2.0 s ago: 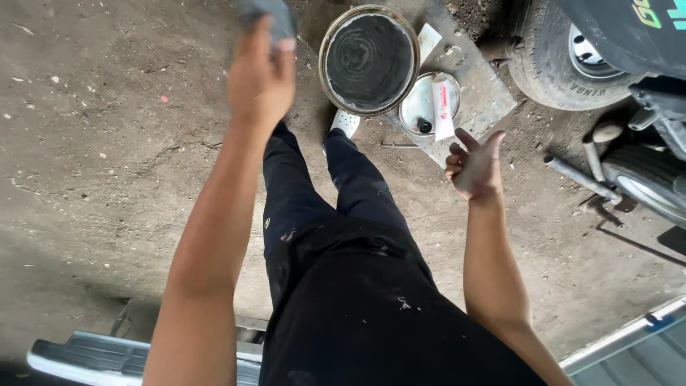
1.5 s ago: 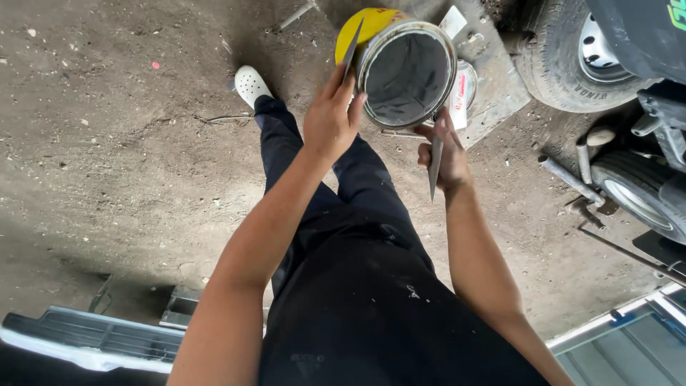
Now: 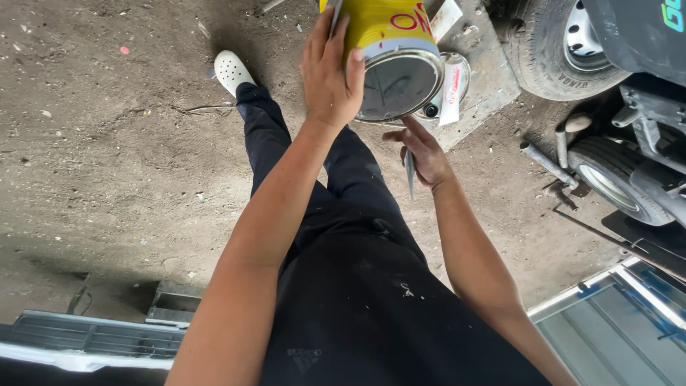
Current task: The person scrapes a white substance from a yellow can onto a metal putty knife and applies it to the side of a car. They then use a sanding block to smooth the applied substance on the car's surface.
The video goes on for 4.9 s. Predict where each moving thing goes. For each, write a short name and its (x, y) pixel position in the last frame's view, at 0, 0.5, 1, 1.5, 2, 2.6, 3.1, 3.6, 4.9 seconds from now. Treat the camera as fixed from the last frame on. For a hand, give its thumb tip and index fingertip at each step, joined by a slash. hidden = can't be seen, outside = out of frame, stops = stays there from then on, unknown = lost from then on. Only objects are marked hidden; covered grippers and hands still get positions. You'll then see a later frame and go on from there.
yellow can of filler: (384, 51) (372, 28) (392, 2) (392, 2) (369, 33) (381, 29) (410, 12) (414, 10) (444, 1)
triangular metal putty knife: (336, 13) (306, 20) outside outside outside outside outside outside outside
rectangular metal putty knife: (409, 172) (432, 112) (440, 120) (440, 81) (432, 100) hidden hidden hidden hidden
left hand: (359, 51)/(343, 17) (308, 40)/(318, 51) (271, 6)/outside outside (291, 31)/(289, 17) (351, 1)/outside outside outside outside
right hand: (403, 133)/(403, 115) (438, 57)/(447, 35) (460, 127)/(455, 100) (458, 104)/(453, 80) (435, 123)/(435, 110) (326, 65)/(329, 55) outside outside outside

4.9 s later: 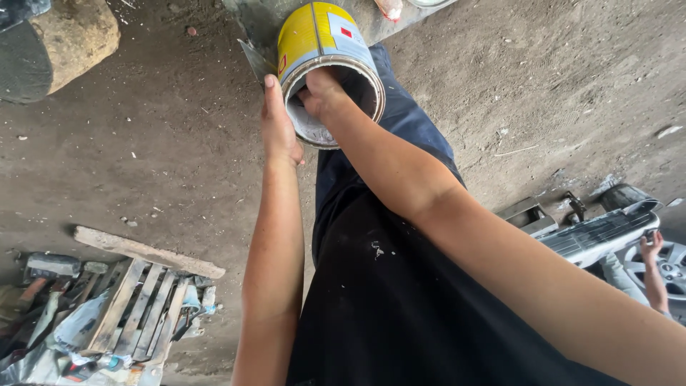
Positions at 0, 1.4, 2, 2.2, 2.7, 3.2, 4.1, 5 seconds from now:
yellow can of filler: (328, 66) (241, 270) (241, 270) (241, 270) (241, 270) (262, 136) (301, 93) (315, 98)
triangular metal putty knife: (257, 60) (245, 161) (261, 189) (268, 195) (223, 137) (232, 114) (278, 100) (270, 111)
rectangular metal putty knife: hidden (337, 137) (322, 232) (319, 204) (373, 85) (354, 105) hidden hidden
left hand: (266, 79)/(280, 77) (226, 183)/(219, 151) (243, 207)/(240, 178) (241, 209)/(238, 183) (184, 146)/(194, 129) (211, 129)/(224, 94) (254, 119)/(257, 104) (250, 130)/(251, 112)
right hand: (302, 52)/(296, 50) (355, 155)/(366, 147) (341, 240)/(311, 247) (343, 212)/(309, 217) (392, 109)/(373, 77) (364, 110)/(371, 111) (327, 101)/(327, 85) (328, 109)/(321, 99)

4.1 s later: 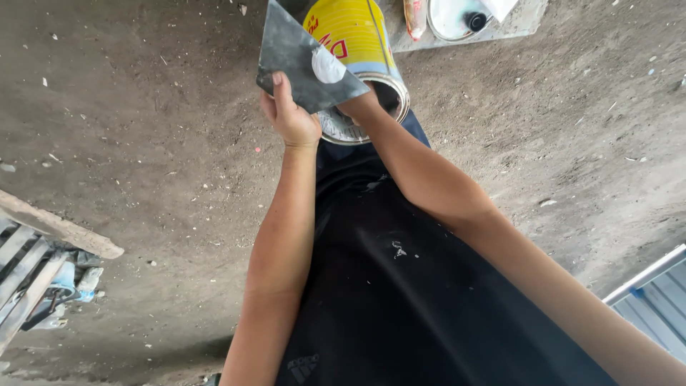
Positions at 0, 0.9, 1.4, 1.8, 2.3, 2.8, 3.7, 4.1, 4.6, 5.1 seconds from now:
yellow can of filler: (357, 59) (366, 73) (366, 75) (376, 81) (389, 87) (394, 91) (393, 81) (360, 116) stops
triangular metal putty knife: (303, 64) (292, 72) (295, 73) (287, 75) (284, 68) (279, 51) (274, 26) (212, 10) (228, 113) (304, 138)
rectangular metal putty knife: hidden hidden hidden hidden (328, 116) (318, 95) (326, 65) (347, 89) (409, 128) (400, 210)
left hand: (273, 75)/(277, 61) (267, 84)/(270, 67) (269, 84)/(275, 71) (267, 85)/(273, 66) (264, 80)/(270, 61) (253, 60)/(255, 41) (250, 35)/(248, 21) (179, 34)/(180, 1) (176, 136)/(176, 95) (261, 145)/(288, 128)
right hand: (328, 88)/(330, 73) (338, 94)/(331, 82) (333, 107)/(327, 93) (325, 98)/(323, 88) (331, 98)/(322, 98) (327, 84)/(317, 85) (338, 63)/(327, 64) (355, 94)/(351, 89) (420, 162)/(416, 132) (412, 214)/(447, 226)

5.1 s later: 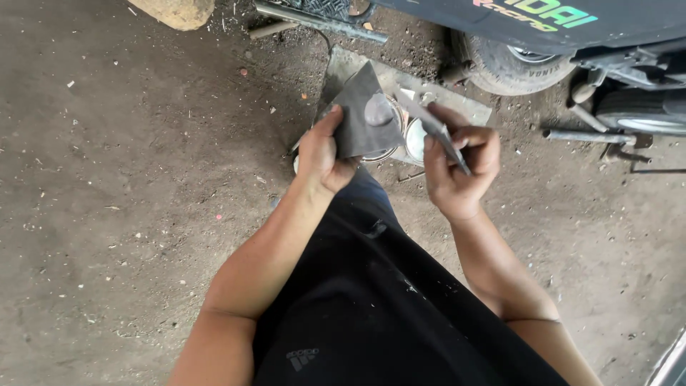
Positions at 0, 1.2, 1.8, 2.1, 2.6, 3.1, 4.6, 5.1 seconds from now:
yellow can of filler: (382, 152) (382, 152) (382, 152) (382, 152) (382, 152) (382, 152) (376, 123) (365, 133)
triangular metal putty knife: (362, 115) (350, 109) (341, 83) (385, 103) (368, 96) (336, 87) (319, 106) (332, 100)
rectangular metal putty knife: (434, 129) (414, 108) (458, 95) (456, 125) (431, 129) (400, 155) (437, 150) (444, 149)
left hand: (336, 107)/(354, 107) (325, 108)/(329, 92) (316, 65)/(322, 46) (353, 92)/(359, 81) (339, 81)/(342, 64) (317, 51)/(323, 47) (300, 86)/(316, 79) (311, 72)/(321, 69)
right hand: (439, 135)/(460, 138) (429, 129)/(408, 103) (435, 121)/(439, 96) (458, 148)/(453, 138) (431, 140)/(432, 110) (407, 158)/(397, 153) (445, 156)/(437, 145) (455, 154)/(450, 144)

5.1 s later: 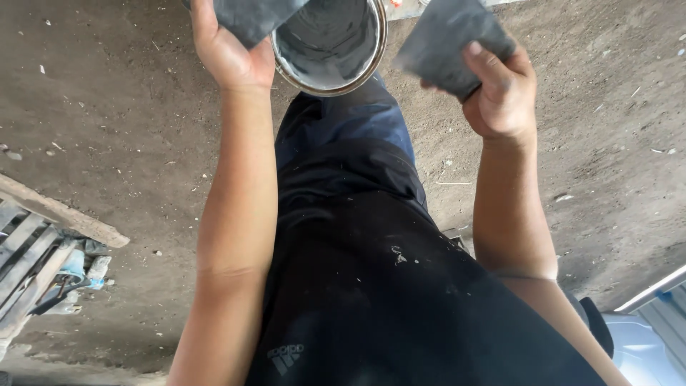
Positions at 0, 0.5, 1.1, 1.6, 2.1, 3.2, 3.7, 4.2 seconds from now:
yellow can of filler: (330, 41) (323, 47) (341, 37) (341, 37) (341, 37) (330, 12) (329, 26) (328, 40)
triangular metal putty knife: (257, 15) (235, 45) (270, 33) (270, 46) (261, 37) outside outside (270, 11)
rectangular metal putty knife: (452, 45) (395, 98) (402, 15) (379, 39) (364, 53) hidden hidden hidden
left hand: outside (197, 43)/(209, 20) (216, 25)/(230, 2) (229, 53)/(235, 30) (206, 39)/(214, 12) outside unknown
right hand: (474, 48)/(464, 29) (411, 100)/(386, 54) (434, 24)/(413, 16) (394, 34)/(379, 13) (371, 70)/(367, 53) outside (318, 7)/(313, 12) outside

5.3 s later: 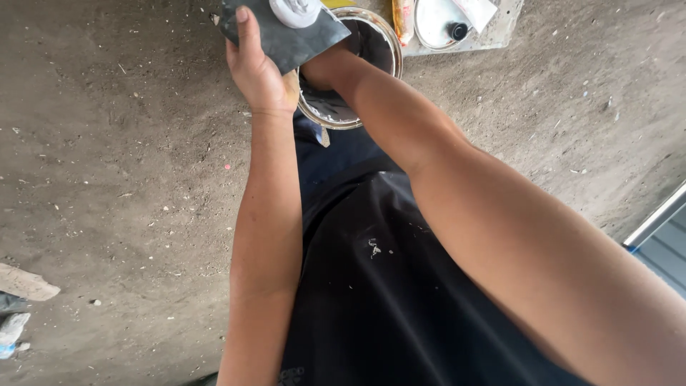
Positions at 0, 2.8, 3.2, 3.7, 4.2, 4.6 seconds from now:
yellow can of filler: (349, 62) (317, 78) (317, 78) (317, 78) (324, 64) (319, 64)
triangular metal putty knife: (287, 29) hidden hidden (240, 85) (243, 63) (235, 65)

